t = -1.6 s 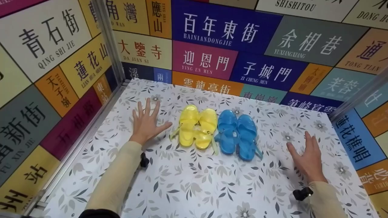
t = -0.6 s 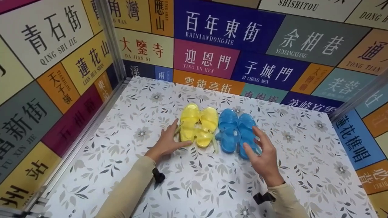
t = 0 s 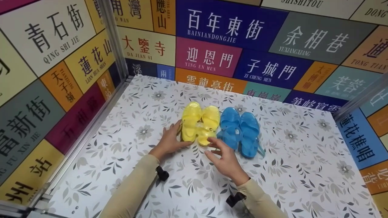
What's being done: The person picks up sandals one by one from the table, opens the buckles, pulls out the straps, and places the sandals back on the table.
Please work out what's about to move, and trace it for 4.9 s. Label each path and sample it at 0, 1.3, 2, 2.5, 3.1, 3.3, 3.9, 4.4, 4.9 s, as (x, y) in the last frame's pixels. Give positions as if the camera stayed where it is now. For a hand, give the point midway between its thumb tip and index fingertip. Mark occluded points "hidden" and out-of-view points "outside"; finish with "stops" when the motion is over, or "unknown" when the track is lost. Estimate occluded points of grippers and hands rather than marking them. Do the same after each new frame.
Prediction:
yellow plastic sandal: (190, 122) (190, 123) (187, 124) (186, 128) (185, 133) stops
left hand: (191, 128) (190, 130) (186, 132) (185, 136) (183, 142) (183, 144) (183, 146) (180, 138) (180, 137)
right hand: (210, 142) (196, 139) (194, 141) (191, 144) (189, 152) (190, 154) (196, 153) (195, 134) (181, 131)

